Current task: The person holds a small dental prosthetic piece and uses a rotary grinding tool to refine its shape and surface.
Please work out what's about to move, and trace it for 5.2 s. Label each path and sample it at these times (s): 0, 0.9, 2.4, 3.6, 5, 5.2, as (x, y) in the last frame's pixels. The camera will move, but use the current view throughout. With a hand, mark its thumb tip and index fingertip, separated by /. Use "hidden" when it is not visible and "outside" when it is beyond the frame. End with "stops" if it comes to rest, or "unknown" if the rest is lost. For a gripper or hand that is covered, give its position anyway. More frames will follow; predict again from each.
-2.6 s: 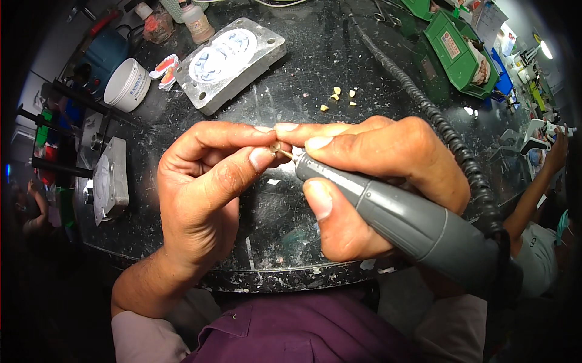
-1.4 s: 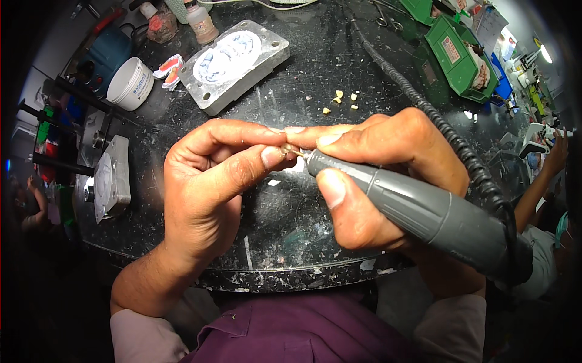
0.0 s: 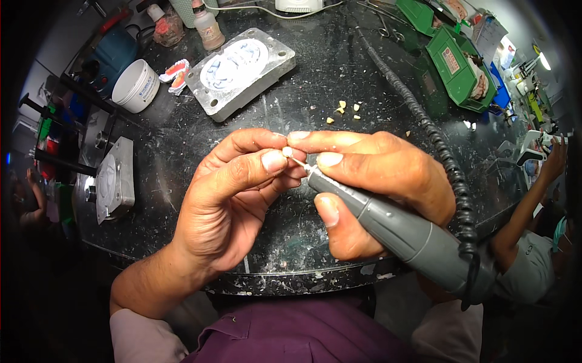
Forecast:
gray corded rotary grinding handpiece: (393, 227) (406, 227) (411, 217) (412, 222) (410, 226) (404, 226)
left hand: (263, 155)/(279, 136) (282, 165)/(283, 131) (272, 170)/(270, 142) (275, 172)/(269, 149) (273, 168)/(278, 142) (272, 170)/(278, 145)
right hand: (324, 184)/(336, 148) (333, 195)/(355, 157) (338, 197)/(354, 157) (333, 191)/(347, 158) (333, 210)/(354, 160) (331, 201)/(348, 161)

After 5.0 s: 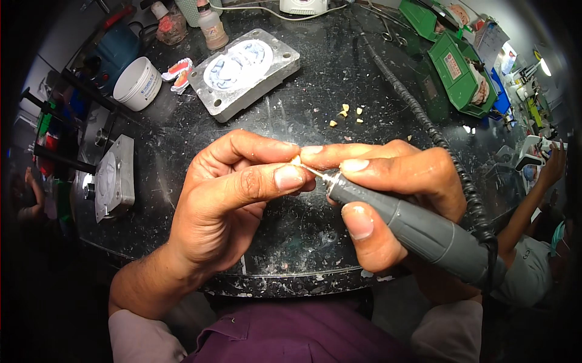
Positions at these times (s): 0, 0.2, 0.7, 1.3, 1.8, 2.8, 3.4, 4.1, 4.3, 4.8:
gray corded rotary grinding handpiece: (415, 231) (409, 231) (419, 229) (415, 223) (416, 218) (405, 227) (422, 225) (419, 225) (413, 230) (421, 230)
small ivory prosthetic tooth: (296, 161) (296, 162) (297, 160) (300, 163) (296, 163) (293, 153) (292, 149) (299, 152) (295, 151) (302, 158)
left hand: (279, 171)/(285, 145) (278, 172)/(284, 147) (288, 177)/(277, 149) (283, 179)/(278, 155) (289, 177)/(277, 150) (272, 161)/(288, 141) (284, 161)/(277, 130) (278, 160)/(280, 139) (277, 159)/(278, 135) (278, 159)/(293, 137)
right hand: (339, 214)/(362, 165) (338, 205)/(355, 166) (346, 208)/(366, 165) (339, 195)/(352, 157) (342, 195)/(357, 153) (334, 195)/(350, 160) (356, 203)/(380, 152) (349, 194)/(367, 152) (342, 196)/(361, 157) (348, 200)/(374, 158)

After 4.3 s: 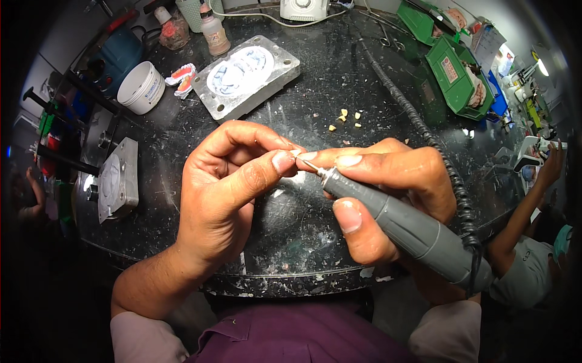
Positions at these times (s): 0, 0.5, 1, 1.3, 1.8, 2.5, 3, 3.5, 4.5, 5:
gray corded rotary grinding handpiece: (407, 227) (415, 227) (410, 233) (403, 235) (402, 236) (397, 233) (395, 236) stops
small ivory prosthetic tooth: (296, 153) (302, 160) (294, 150) (293, 157) (292, 159) (291, 161) stops
left hand: (279, 161)/(279, 139) (280, 161)/(294, 140) (263, 151)/(286, 129) (260, 160)/(288, 136) (261, 159)/(285, 140) stops
right hand: (340, 196)/(357, 159) (346, 199)/(369, 159) (353, 203)/(376, 164) (337, 208)/(359, 166) (338, 200)/(357, 167) (344, 205)/(367, 167) (340, 211)/(368, 168) (346, 204)/(371, 171) (331, 200)/(349, 166) (329, 205)/(350, 166)

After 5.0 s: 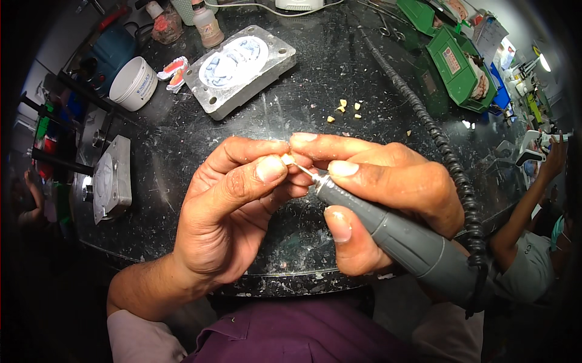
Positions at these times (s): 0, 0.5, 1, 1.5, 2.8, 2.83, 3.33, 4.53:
left hand: (257, 165)/(278, 141) (259, 166)/(281, 144) (257, 158)/(282, 140) (259, 161)/(286, 141) (256, 154)/(283, 136) (256, 154)/(283, 135) (252, 151)/(285, 136) (257, 156)/(283, 135)
right hand: (328, 203)/(351, 160) (326, 205)/(348, 162) (338, 207)/(363, 160) (328, 202)/(349, 158) (326, 209)/(353, 160) (326, 207)/(354, 160) (322, 208)/(346, 171) (324, 202)/(342, 160)

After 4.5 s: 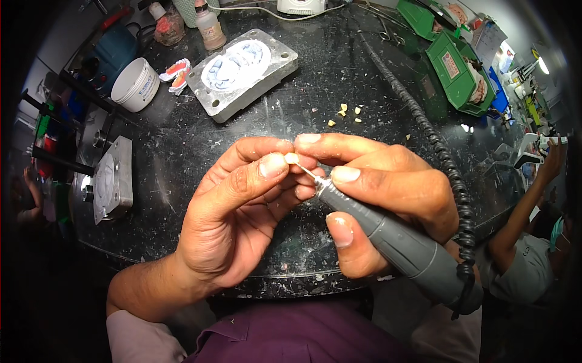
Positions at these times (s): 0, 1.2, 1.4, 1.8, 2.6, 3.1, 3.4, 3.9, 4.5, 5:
gray corded rotary grinding handpiece: (397, 243) (394, 246) (394, 245) (396, 245) (418, 246) (399, 241) (402, 234) (406, 234) (407, 239) (407, 240)
small ivory prosthetic tooth: (292, 158) (290, 163) (290, 163) (292, 163) (285, 152) (287, 148) (291, 144) (292, 147) (292, 156) (290, 159)
right hand: (326, 204)/(344, 163) (325, 207)/(344, 170) (325, 205)/(345, 165) (325, 207)/(345, 168) (359, 211)/(388, 172) (333, 204)/(359, 169) (339, 193)/(360, 159) (345, 192)/(365, 158) (341, 209)/(368, 168) (340, 212)/(368, 170)

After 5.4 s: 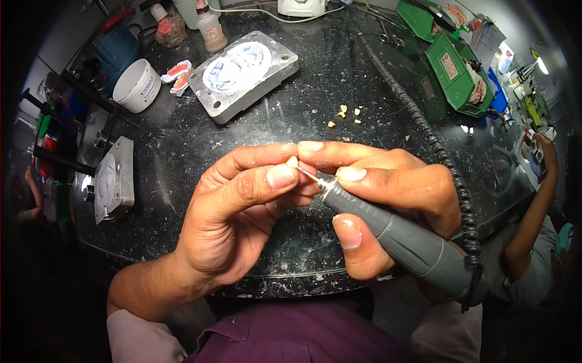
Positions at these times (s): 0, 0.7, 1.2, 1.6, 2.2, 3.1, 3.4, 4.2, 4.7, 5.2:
gray corded rotary grinding handpiece: (403, 240) (417, 225) (490, 197) (450, 276) (441, 275) (437, 230) (430, 247) (519, 120) (502, 113) (490, 101)
small ivory prosthetic tooth: (292, 162) (294, 161) (303, 186) (294, 218) (296, 209) (284, 149) (281, 149) (369, 131) (392, 128) (392, 128)
left hand: (266, 170)/(289, 142) (270, 168)/(286, 142) (295, 189)/(275, 153) (290, 211)/(242, 176) (281, 216)/(256, 170) (250, 157)/(287, 124) (246, 158)/(286, 123) (366, 165)/(375, 154) (389, 95)/(371, 92) (353, 94)/(362, 78)
right hand: (336, 208)/(362, 171) (360, 203)/(384, 149) (460, 164)/(442, 120) (374, 254)/(413, 221) (370, 263)/(396, 216) (369, 203)/(396, 157) (355, 215)/(379, 165) (478, 47)/(475, 56) (465, 44)/(467, 57) (456, 46)/(459, 58)

